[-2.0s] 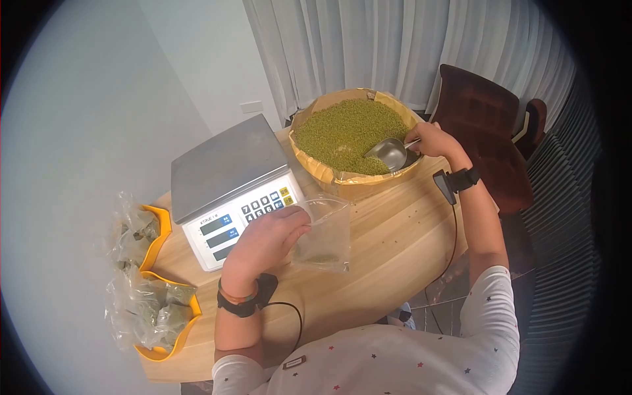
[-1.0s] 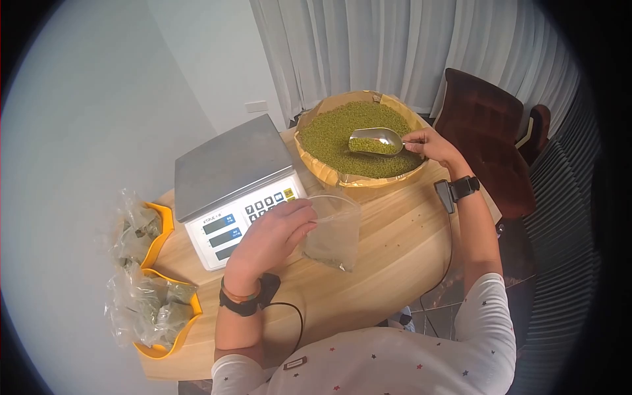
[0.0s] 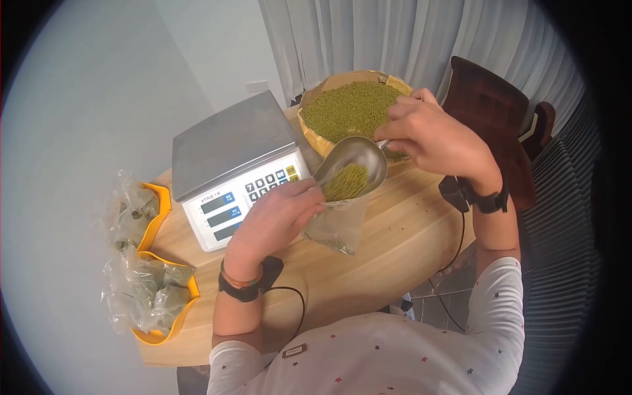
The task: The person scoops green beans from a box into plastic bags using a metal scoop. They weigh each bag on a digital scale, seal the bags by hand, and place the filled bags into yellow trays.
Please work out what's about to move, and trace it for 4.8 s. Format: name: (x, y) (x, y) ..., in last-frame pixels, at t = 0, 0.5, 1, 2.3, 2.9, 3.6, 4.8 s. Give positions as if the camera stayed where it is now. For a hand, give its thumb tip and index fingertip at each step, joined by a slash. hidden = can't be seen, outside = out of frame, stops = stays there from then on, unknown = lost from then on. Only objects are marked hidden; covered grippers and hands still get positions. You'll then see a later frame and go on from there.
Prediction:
metal scoop: (354, 168) (378, 112) (375, 139) (364, 149) (352, 172) (362, 128) (373, 127)
right hand: (393, 150)/(381, 141) (416, 115)/(405, 106) (405, 138)/(392, 131) (403, 137)/(390, 129) (404, 148)/(386, 142) (404, 132)/(384, 121) (405, 128)/(398, 123)

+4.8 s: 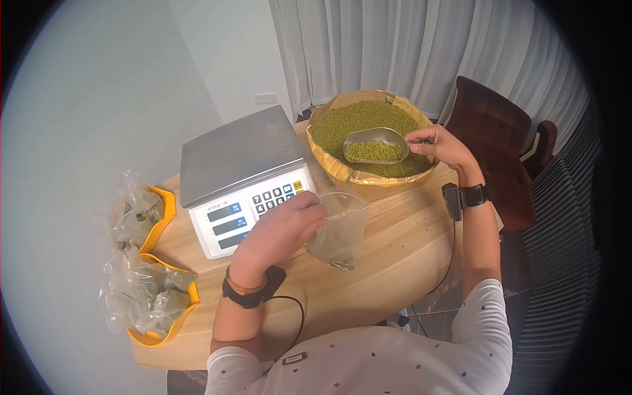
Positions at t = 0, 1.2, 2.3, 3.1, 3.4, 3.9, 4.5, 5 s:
metal scoop: (378, 147) (392, 135) (378, 141) (362, 183) (355, 191) (397, 146) (414, 136) (424, 152)
clear plastic zip bag: (339, 230) (336, 232) (336, 231) (337, 233) (337, 234) (332, 222) (224, 132) (220, 135)
left hand: (322, 223)/(321, 217) (321, 225)/(321, 220) (318, 224)/(321, 218) (320, 225)/(324, 218) (325, 225)/(323, 218) (326, 212)/(324, 208) (200, 91)/(197, 95) (206, 104)/(199, 103)
right hand: (409, 149)/(403, 144) (423, 136)/(411, 127) (406, 150)/(399, 143) (399, 163)/(387, 156) (396, 178)/(383, 169) (430, 148)/(416, 138) (447, 141)/(436, 132) (447, 149)/(436, 146)

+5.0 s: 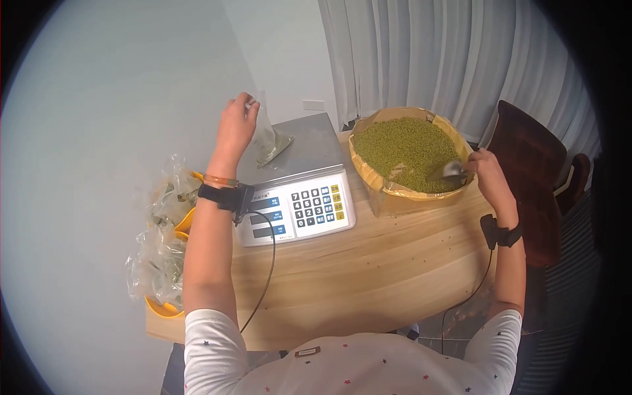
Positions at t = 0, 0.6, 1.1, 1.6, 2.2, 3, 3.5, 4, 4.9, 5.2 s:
clear plastic zip bag: (269, 133) (264, 135) (268, 135) (287, 117) (422, 107) (435, 137) (433, 132) (430, 130) (434, 132) (399, 172)
left hand: (258, 104)/(251, 102) (252, 137)/(224, 131) (274, 127)/(252, 131) (276, 107)/(285, 111) (405, 96)/(381, 82) (405, 137)/(408, 144) (398, 139)/(402, 144) (396, 132)/(398, 138) (396, 104)/(401, 113) (363, 138)/(362, 139)
right hand: (477, 171)/(467, 166) (470, 179)/(462, 166) (396, 218)/(383, 204) (358, 170)/(351, 153) (432, 127)/(431, 116) (454, 138)/(465, 119) (471, 126)/(471, 118) (473, 133)/(471, 119) (473, 131)/(475, 144) (472, 137)/(473, 130)

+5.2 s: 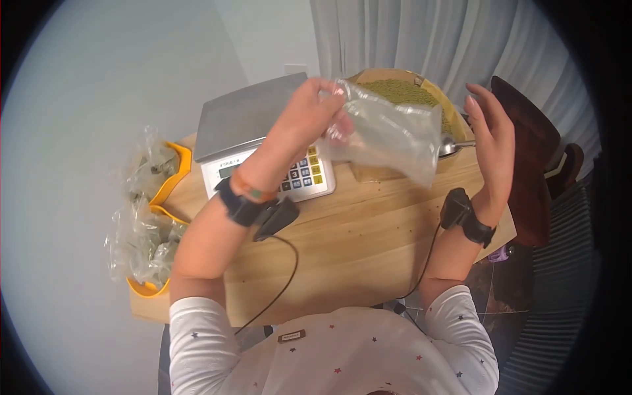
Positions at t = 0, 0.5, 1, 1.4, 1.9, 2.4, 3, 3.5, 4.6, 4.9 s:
clear plastic zip bag: (383, 132) (304, 228) (317, 224) (324, 230) stops
clear plastic zip bag: hidden hidden hidden (131, 242) (137, 237) (120, 207) (351, 85) (446, 81) (431, 98) (434, 99)
left hand: (341, 93)/(340, 94) (276, 213)/(276, 214) (182, 200)/(175, 203) (142, 255)/(132, 271) (134, 230)/(121, 226) (100, 179)/(99, 194) (334, 13)/(320, 37) (408, 48)/(406, 61) (398, 94)/(401, 105) (398, 94)/(400, 103)
right hand: (467, 98)/(468, 91) (328, 260)/(302, 235) (348, 252)/(318, 232) (349, 241)/(310, 210) (353, 236)/(319, 207) (338, 223)/(313, 203) (364, 118)/(316, 112) (455, 89)/(455, 89) (467, 92)/(467, 85) (474, 94)/(472, 85)

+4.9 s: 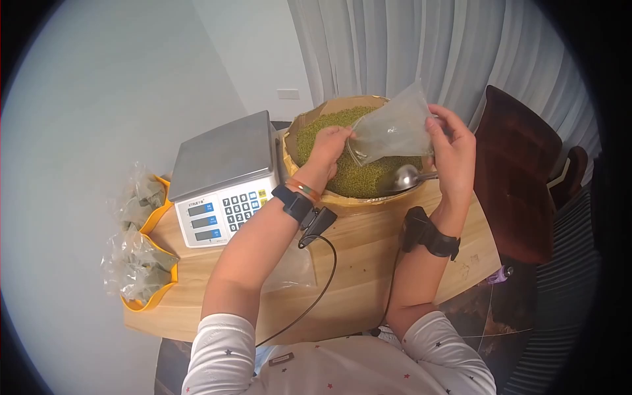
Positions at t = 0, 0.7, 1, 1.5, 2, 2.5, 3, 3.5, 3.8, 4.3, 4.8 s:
clear plastic zip bag: (392, 127) (389, 123) (388, 127) (300, 184) (268, 259) (277, 265) stops
clear plastic zip bag: hidden hidden hidden hidden (132, 282) (133, 281) (124, 277) (158, 205) (275, 139) (360, 117) (359, 125)
left hand: (350, 127)/(354, 137) (340, 127)/(346, 135) (336, 126)/(341, 126) (238, 194)/(250, 194) (219, 267)/(226, 257) (128, 265)/(120, 273) (108, 247)/(111, 251) (128, 161)/(137, 172) (217, 72)/(230, 85) (314, 96)/(319, 106) (320, 125)/(324, 131)
right hand: (425, 119)/(426, 108) (425, 128)/(423, 104) (430, 133)/(429, 102) (339, 191)/(314, 163) (280, 301)/(255, 282) (270, 277)/(243, 249) (286, 260)/(260, 229) (242, 243)/(233, 214) (268, 182)/(269, 162) (369, 125)/(377, 119) (375, 126)/(381, 108)

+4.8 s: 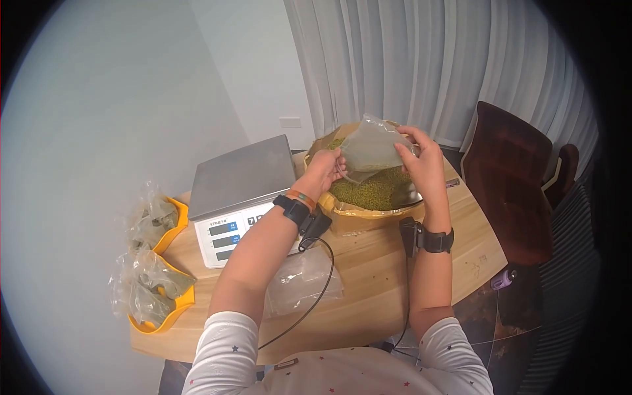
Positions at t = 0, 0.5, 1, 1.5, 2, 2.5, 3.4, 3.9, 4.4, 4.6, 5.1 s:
clear plastic zip bag: (375, 146) (373, 147) (383, 143) (348, 167) (295, 285) (290, 284) (297, 283) stops
clear plastic zip bag: hidden hidden hidden hidden (137, 287) (137, 287) (145, 269) (236, 212) (367, 130) (389, 129) (385, 143)
left hand: (338, 147)/(342, 153) (340, 152)/(345, 159) (346, 152)/(350, 145) (316, 177)/(325, 169) (266, 292)/(276, 283) (190, 259)/(186, 255) (135, 235)/(137, 242) (227, 126)/(235, 145) (346, 108)/(336, 110) (354, 105)/(351, 113) (357, 138)/(361, 145)
right hand: (395, 144)/(399, 129) (407, 137)/(403, 128) (420, 136)/(414, 127) (399, 170)/(389, 163) (311, 290)/(290, 275) (308, 309)/(286, 297) (301, 294)/(281, 275) (274, 239)/(274, 195) (362, 146)/(360, 141) (392, 140)/(396, 139) (408, 144)/(412, 135)

